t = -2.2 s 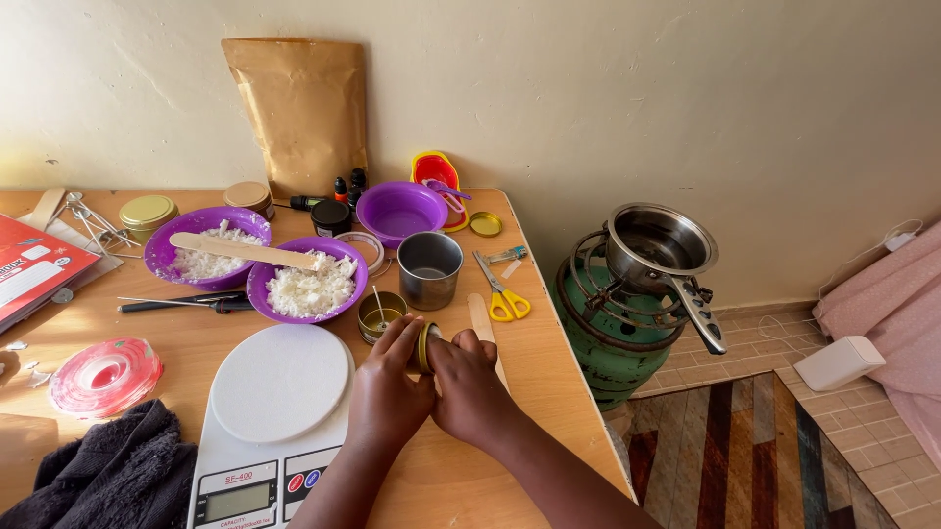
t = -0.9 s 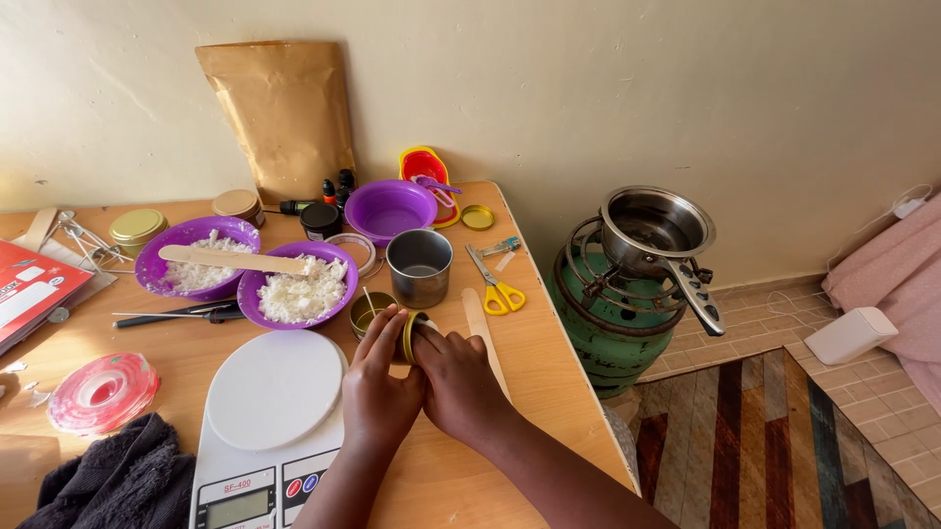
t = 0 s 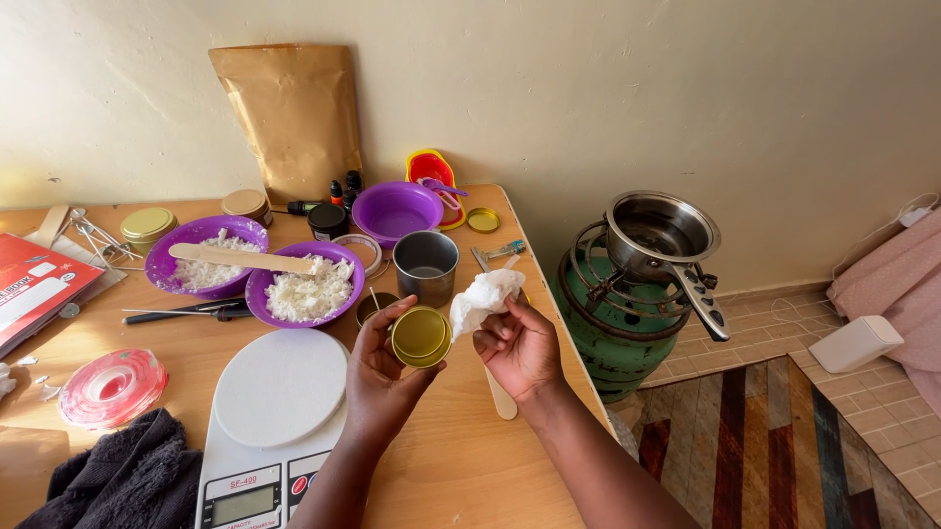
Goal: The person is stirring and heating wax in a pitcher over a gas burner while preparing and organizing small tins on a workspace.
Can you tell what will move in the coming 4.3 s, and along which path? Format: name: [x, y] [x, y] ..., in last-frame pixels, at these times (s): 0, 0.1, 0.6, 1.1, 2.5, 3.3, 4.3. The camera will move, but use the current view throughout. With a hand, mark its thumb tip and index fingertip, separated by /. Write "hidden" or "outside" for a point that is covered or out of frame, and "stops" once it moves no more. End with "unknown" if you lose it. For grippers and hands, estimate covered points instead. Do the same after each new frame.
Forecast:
small empty gold tin: [421, 336] [419, 336] [408, 325] [417, 327] [499, 324] [460, 321] [446, 336]
crumpled white tissue: [484, 300] [483, 300] [497, 326] [457, 345] [440, 414] hidden [143, 315]
left hand: [444, 363]/[404, 308] [441, 362]/[403, 310] [405, 345]/[412, 317] [402, 333]/[410, 335] [420, 344]/[425, 343] [399, 380]/[428, 372] [149, 320]/[108, 335]
right hand: [505, 300]/[509, 296] [506, 303]/[508, 295] [535, 283]/[522, 300] [453, 356]/[455, 331] [450, 373]/[444, 385] [432, 340]/[469, 289] [428, 353]/[447, 309]

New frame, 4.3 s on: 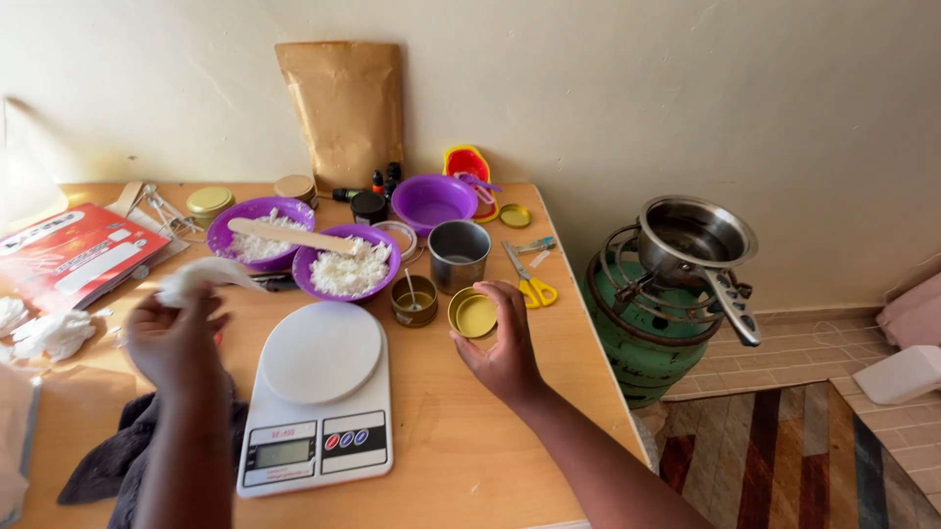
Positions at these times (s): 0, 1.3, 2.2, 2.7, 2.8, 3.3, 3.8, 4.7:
small empty gold tin: [473, 314] [452, 313] [454, 309] [468, 307] [458, 322] [452, 343] stops
left hand: [209, 282]/[173, 293] [384, 297]/[448, 288] [383, 295]/[449, 294] [363, 304]/[393, 277] [352, 307]/[379, 280] [361, 309]/[388, 283] [408, 300]/[437, 311] [418, 301]/[433, 313]
right hand: [456, 330]/[477, 288] [432, 344]/[468, 278] [440, 339]/[472, 273] [460, 331]/[483, 273] [447, 349]/[462, 283] [445, 371]/[446, 303] [481, 303]/[473, 313] [479, 306]/[483, 325]

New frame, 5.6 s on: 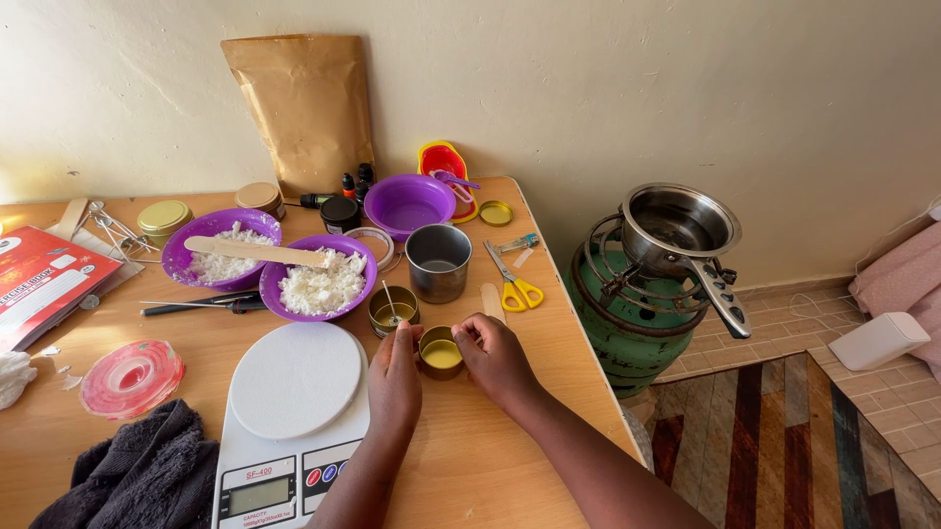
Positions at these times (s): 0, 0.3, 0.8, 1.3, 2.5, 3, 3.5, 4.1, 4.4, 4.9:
small empty gold tin: [440, 353] [440, 343] [437, 340] stops
left hand: [403, 321]/[423, 326] [413, 318]/[423, 318] [406, 318]/[420, 322] [405, 321]/[420, 325] [375, 325]/[399, 358] [132, 337]/[177, 361] outside outside outside outside
right hand: [458, 327]/[458, 338] [459, 327]/[460, 325] [457, 329]/[459, 322] [456, 330]/[458, 320] [485, 328]/[480, 358] [390, 338]/[387, 370] [135, 292]/[148, 328] [29, 199]/[47, 235] [19, 191]/[31, 219] [29, 199]/[20, 205]

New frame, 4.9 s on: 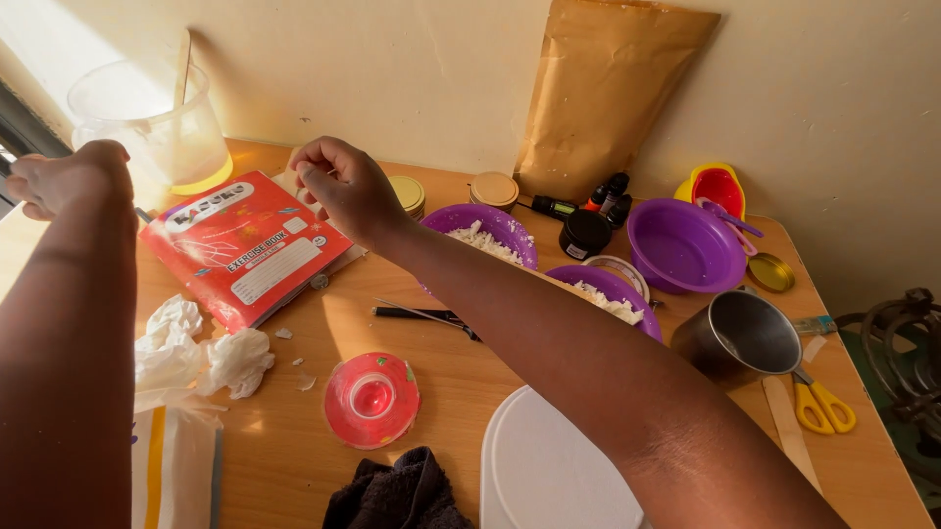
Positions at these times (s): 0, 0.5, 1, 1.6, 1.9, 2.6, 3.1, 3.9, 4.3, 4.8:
clear plastic pitcher: [154, 129] [141, 126] [265, 115] [675, 444] outside outside outside outside outside outside
wooden stirring stick: [181, 91] [161, 79] [303, 36] [802, 440] outside outside outside outside outside outside
left hand: [108, 154]/[53, 168] [107, 155]/[76, 130] [187, 183]/[169, 161] outside/[617, 522] outside outside outside outside outside outside
right hand: [308, 171]/[294, 175] [326, 183]/[314, 185] [424, 184]/[415, 171] outside outside outside outside outside outside outside

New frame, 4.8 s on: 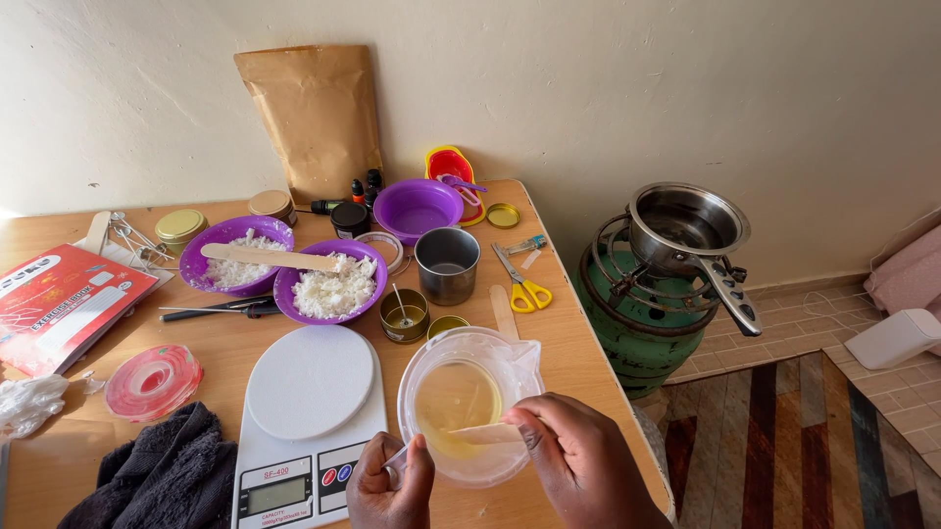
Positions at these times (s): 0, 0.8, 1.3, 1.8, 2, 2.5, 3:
clear plastic pitcher: [469, 404] [471, 405] [461, 396] [456, 390] [474, 377] [613, 317] [700, 227]
wooden stirring stick: [485, 433] [495, 430] [479, 424] [496, 422] [518, 413] [656, 345] [745, 239]
left hand: [419, 439]/[398, 485] [421, 441]/[403, 487] [406, 432]/[395, 482] [388, 422]/[385, 464] [405, 406]/[400, 449] [549, 329]/[538, 369] [652, 234]/[652, 254]
right hand: [518, 420]/[511, 419] [527, 418]/[525, 421] [531, 402]/[510, 390] [539, 435]/[530, 394] [564, 438]/[556, 387] [694, 371]/[707, 313] [765, 255]/[794, 213]

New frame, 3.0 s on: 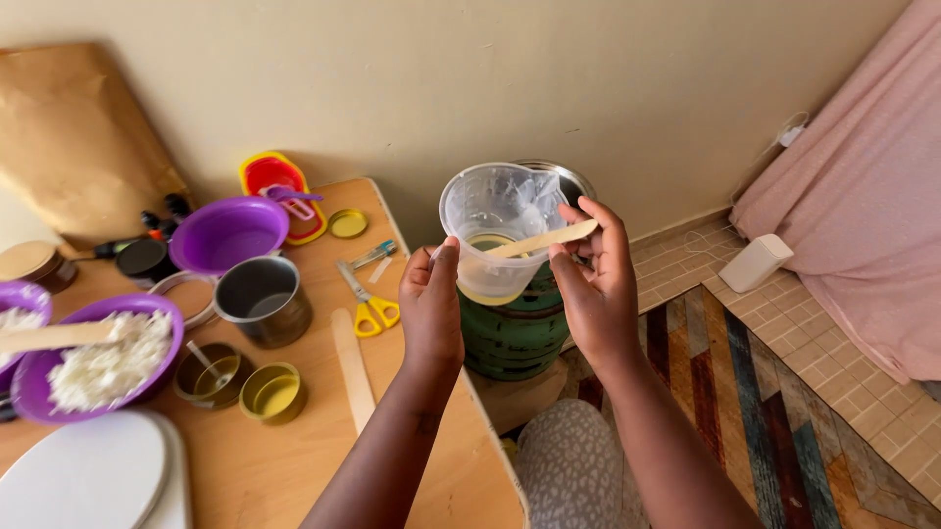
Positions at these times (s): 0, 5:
clear plastic pitcher: [500, 231] [535, 187]
wooden stirring stick: [541, 240] [535, 210]
left hand: [451, 246]/[456, 268] [483, 218]/[490, 199]

